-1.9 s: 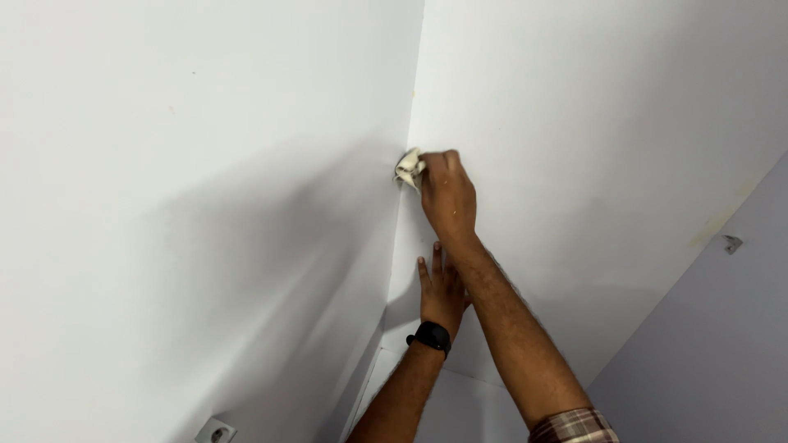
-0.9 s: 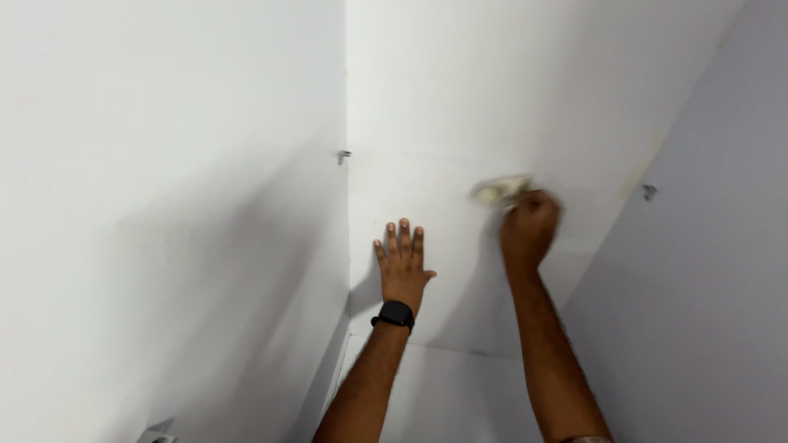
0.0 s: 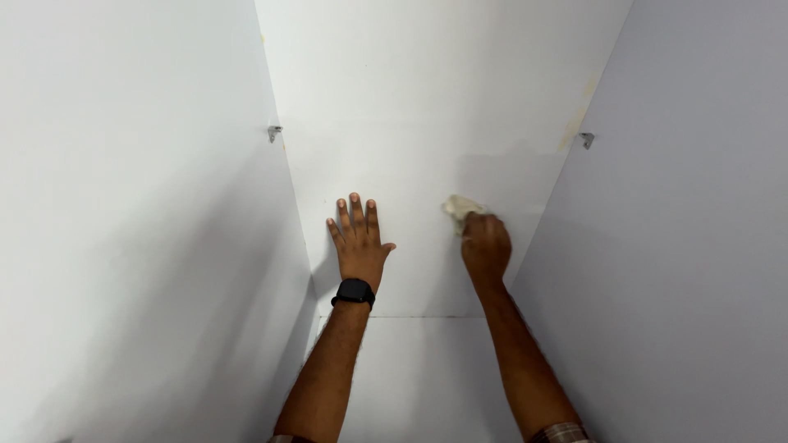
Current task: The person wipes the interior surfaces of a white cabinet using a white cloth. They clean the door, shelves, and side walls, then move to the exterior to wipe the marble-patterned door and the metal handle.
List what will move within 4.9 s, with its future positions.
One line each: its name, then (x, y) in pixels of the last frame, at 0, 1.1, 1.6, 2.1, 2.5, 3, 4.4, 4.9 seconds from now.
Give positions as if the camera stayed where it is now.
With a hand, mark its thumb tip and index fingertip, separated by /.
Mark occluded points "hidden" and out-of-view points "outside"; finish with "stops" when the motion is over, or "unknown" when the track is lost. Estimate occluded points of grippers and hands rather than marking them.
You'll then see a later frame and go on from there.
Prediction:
white cleaning cloth: (461, 212) (499, 304) (509, 313) (420, 314) (353, 321) (497, 284) (616, 72) (558, 6)
left hand: (394, 244)/(369, 200) (396, 268)/(384, 231) (361, 336)/(339, 307) (354, 338)/(332, 315) (347, 339)/(335, 310) (369, 345)/(352, 314) (397, 137)/(346, 77) (395, 179)/(353, 84)
right hand: (468, 225)/(468, 219) (485, 315)/(502, 306) (485, 325)/(501, 318) (407, 337)/(421, 314) (361, 337)/(361, 332) (492, 292)/(499, 289) (595, 99)/(612, 69) (513, 64)/(512, 21)

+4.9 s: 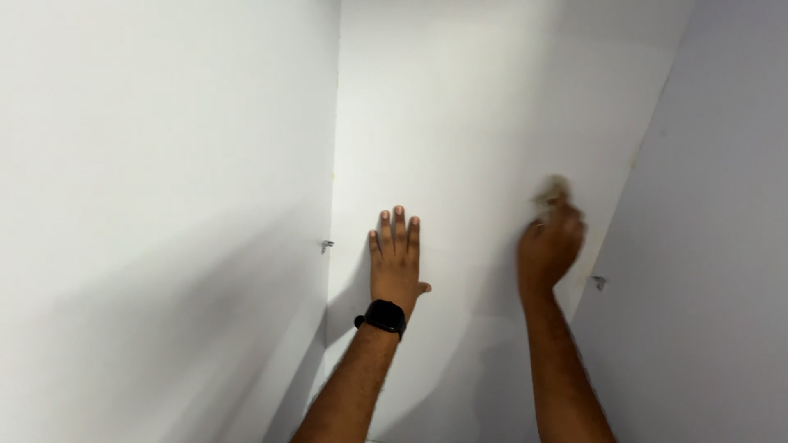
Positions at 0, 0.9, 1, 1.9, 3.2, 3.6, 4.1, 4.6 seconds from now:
white cleaning cloth: (552, 192) (426, 146) (400, 159) (336, 139) (605, 140) (599, 100) (505, 93) (422, 76)
left hand: (430, 290)/(413, 217) (418, 254)/(407, 180) (419, 251)/(406, 181) (417, 250)/(399, 189) (417, 202)/(396, 117) (407, 205)/(397, 116) (409, 206)/(401, 120) (407, 196)/(394, 110)
right hand: (524, 221)/(523, 196) (442, 171)/(434, 155) (420, 172)/(413, 159) (356, 160)/(346, 150) (571, 168)/(591, 138) (579, 142)/(599, 111) (523, 120)/(524, 93) (442, 105)/(432, 75)

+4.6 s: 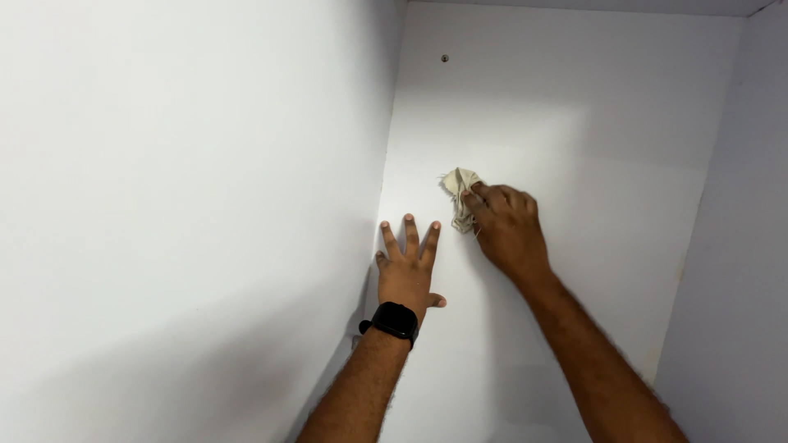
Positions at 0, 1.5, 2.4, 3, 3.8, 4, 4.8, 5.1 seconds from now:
white cleaning cloth: (463, 194) (535, 180) (670, 217) (580, 204) (662, 160) (580, 171) (524, 176) (536, 146)
left hand: (445, 308)/(435, 223) (447, 303)/(440, 222) (453, 268)/(438, 200) (447, 272)/(446, 194) stops
right hand: (482, 220)/(472, 194) (532, 215)/(532, 189) (657, 233)/(668, 225) (598, 226)/(602, 205) (644, 195)/(662, 165) (586, 198)/(588, 175) (574, 179)/(577, 170) (518, 173)/(521, 156)

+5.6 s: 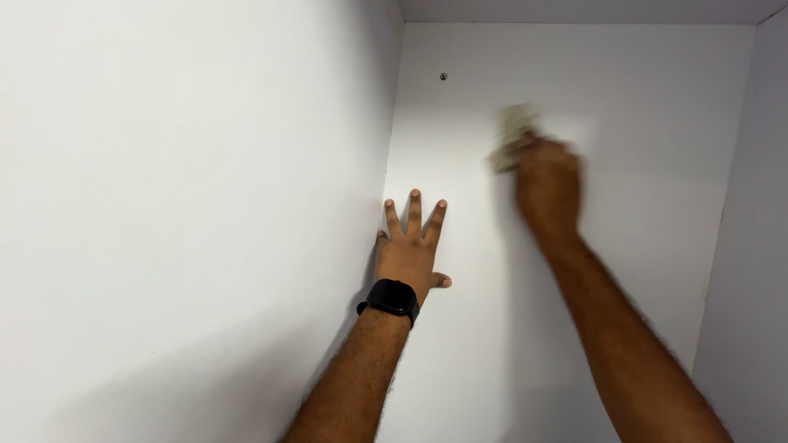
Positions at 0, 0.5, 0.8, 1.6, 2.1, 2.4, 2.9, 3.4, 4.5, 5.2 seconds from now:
white cleaning cloth: (513, 132) (438, 133) (443, 118) (615, 139) (694, 146) (573, 156) (532, 130) (488, 166) outside outside
left hand: (450, 288)/(440, 202) (447, 288)/(437, 204) (453, 292)/(440, 205) (451, 290)/(440, 204) (447, 289)/(437, 206) (451, 287)/(439, 203) (458, 294)/(446, 211) (455, 296)/(447, 213) (458, 280)/(436, 222) outside/(431, 389)
right hand: (554, 148)/(555, 138) (435, 195)/(426, 158) (444, 157)/(439, 137) (595, 182)/(600, 163) (650, 179)/(689, 158) (578, 189)/(574, 165) (530, 175)/(519, 152) (489, 201)/(484, 181) outside outside

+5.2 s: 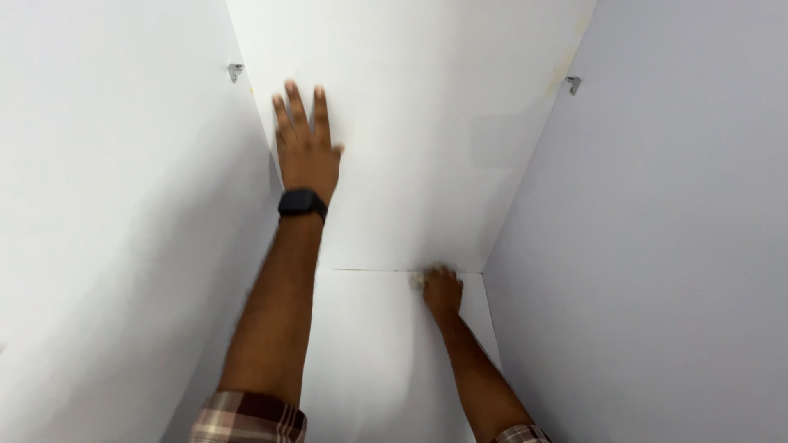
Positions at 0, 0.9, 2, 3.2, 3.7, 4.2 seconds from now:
white cleaning cloth: (424, 277) (370, 309) (406, 309) (455, 326) (435, 383) (454, 404)
left hand: (341, 144)/(315, 86) (352, 340)/(325, 320) (352, 339)/(324, 319) (351, 335)/(325, 313) (350, 331)/(323, 310) (351, 328)/(323, 308)
right hand: (429, 278)/(430, 270) (378, 325)/(375, 310) (415, 327)/(409, 312) (455, 339)/(464, 323) (435, 408)/(429, 392) (449, 420)/(453, 404)

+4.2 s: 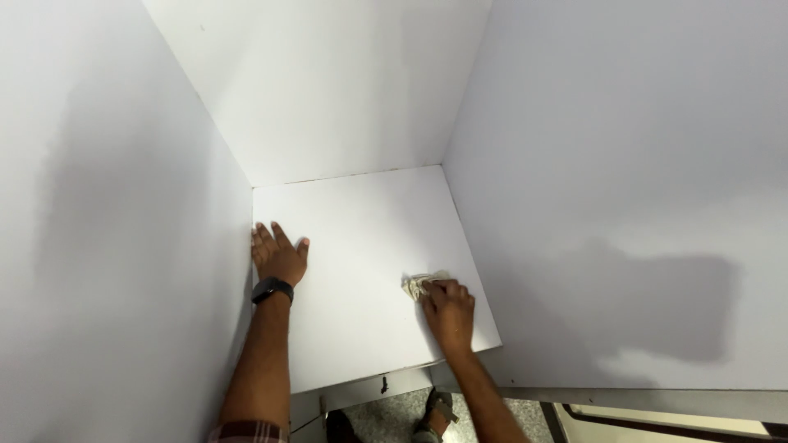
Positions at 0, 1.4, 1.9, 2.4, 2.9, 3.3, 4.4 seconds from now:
white cleaning cloth: (422, 285) (376, 324) (390, 321) (430, 307) (414, 301) (378, 295) (410, 311)
left hand: (305, 236)/(271, 221) (321, 327)/(290, 308) (323, 329)/(287, 305) (323, 333)/(286, 306) (296, 336)/(266, 316) stops
right hand: (419, 300)/(421, 285) (389, 332)/(379, 321) (396, 339)/(388, 324) (429, 330)/(427, 317) (419, 318)/(421, 300) (382, 310)/(379, 297) (410, 330)/(407, 319)

